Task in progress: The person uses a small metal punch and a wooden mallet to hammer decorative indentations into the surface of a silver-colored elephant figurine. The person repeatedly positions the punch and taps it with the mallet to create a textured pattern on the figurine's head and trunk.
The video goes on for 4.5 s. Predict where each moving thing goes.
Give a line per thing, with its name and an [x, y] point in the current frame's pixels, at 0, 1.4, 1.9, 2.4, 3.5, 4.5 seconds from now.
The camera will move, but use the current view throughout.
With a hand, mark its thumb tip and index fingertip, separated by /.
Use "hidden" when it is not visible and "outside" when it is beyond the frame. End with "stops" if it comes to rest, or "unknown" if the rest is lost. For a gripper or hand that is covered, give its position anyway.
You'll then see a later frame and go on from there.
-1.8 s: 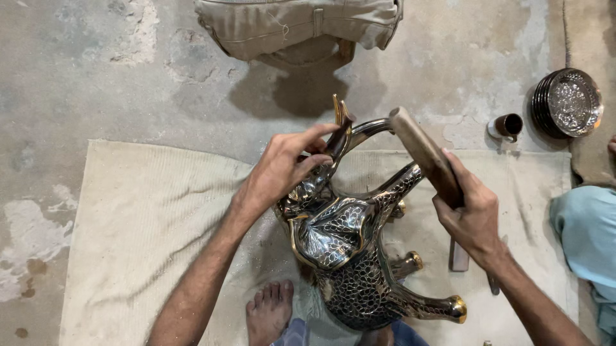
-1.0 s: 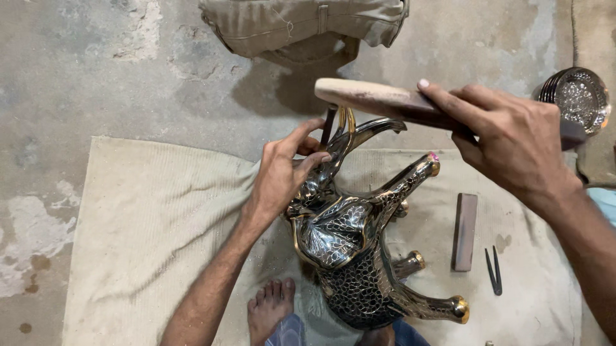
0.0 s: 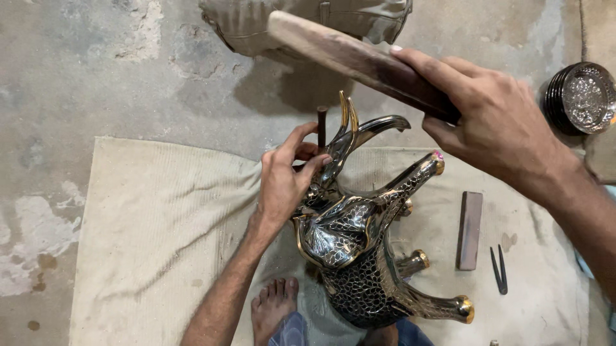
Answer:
flat wooden mallet: [404, 81] [425, 187] [430, 149] [443, 123] [392, 77] [421, 97]
small dark metal punch: [321, 133] [359, 171] [339, 135] [347, 137] [304, 137] [317, 134]
left hand: [327, 158]/[319, 127] [333, 179]/[362, 157] [333, 162]/[341, 124] [335, 164]/[343, 127] [316, 156]/[303, 133] [323, 158]/[314, 134]
right hand: [435, 117]/[397, 64] [431, 203]/[450, 172] [447, 178]/[441, 135] [448, 164]/[444, 116] [414, 105]/[373, 51] [424, 111]/[388, 65]

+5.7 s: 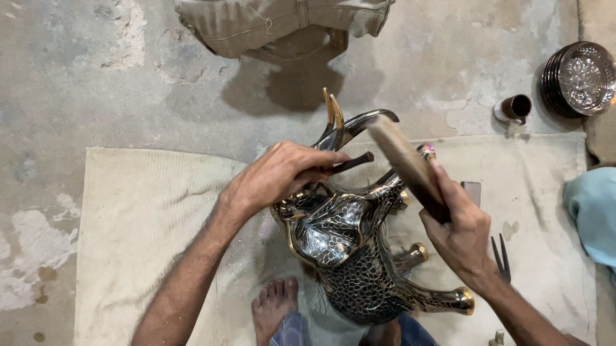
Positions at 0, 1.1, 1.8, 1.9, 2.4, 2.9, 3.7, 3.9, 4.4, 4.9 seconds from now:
flat wooden mallet: [419, 180] [414, 112] [400, 83] [383, 76] [381, 85] [388, 75] [399, 72] [393, 73] [437, 103] [444, 138]
small dark metal punch: [348, 164] [311, 132] [297, 135] [296, 135] [279, 147] [276, 151] [279, 145] [282, 142] [309, 140] [329, 141]
left hand: [324, 181]/[348, 158] [314, 163]/[309, 123] [308, 161]/[296, 128] [305, 161]/[292, 130] [299, 163]/[277, 147] [294, 161]/[272, 147] [298, 163]/[278, 144] [302, 163]/[282, 143] [314, 166]/[306, 134] [325, 171]/[325, 139]
right hand: [427, 207]/[446, 166] [424, 148]/[418, 93] [410, 101]/[371, 54] [408, 98]/[363, 65] [375, 90]/[322, 63] [374, 85]/[319, 58] [397, 87]/[343, 58] [407, 95]/[357, 63] [439, 119]/[403, 70] [451, 172]/[448, 115]

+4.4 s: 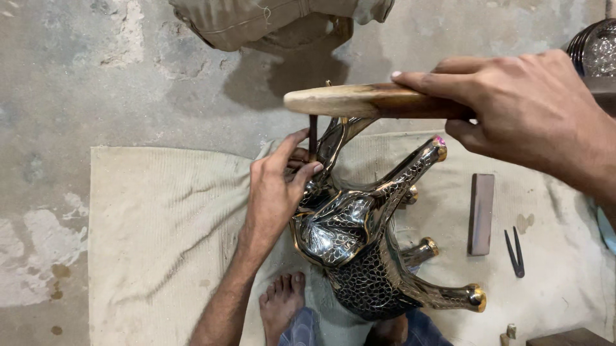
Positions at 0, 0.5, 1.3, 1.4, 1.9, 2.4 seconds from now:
flat wooden mallet: [448, 100] [455, 135] [444, 189] [455, 197] [422, 211] [443, 205]
small dark metal punch: [313, 138] [333, 140] [359, 161] [361, 162] [360, 167] [340, 147]
left hand: [318, 165]/[309, 132] [329, 171]/[329, 137] [334, 179]/[350, 156] [330, 178]/[351, 158] [333, 176]/[353, 159] [331, 172]/[341, 143]
right hand: [449, 116]/[411, 65] [462, 172]/[460, 111] [442, 225]/[456, 175] [437, 237]/[448, 193] [424, 248]/[443, 203] [437, 244]/[451, 195]

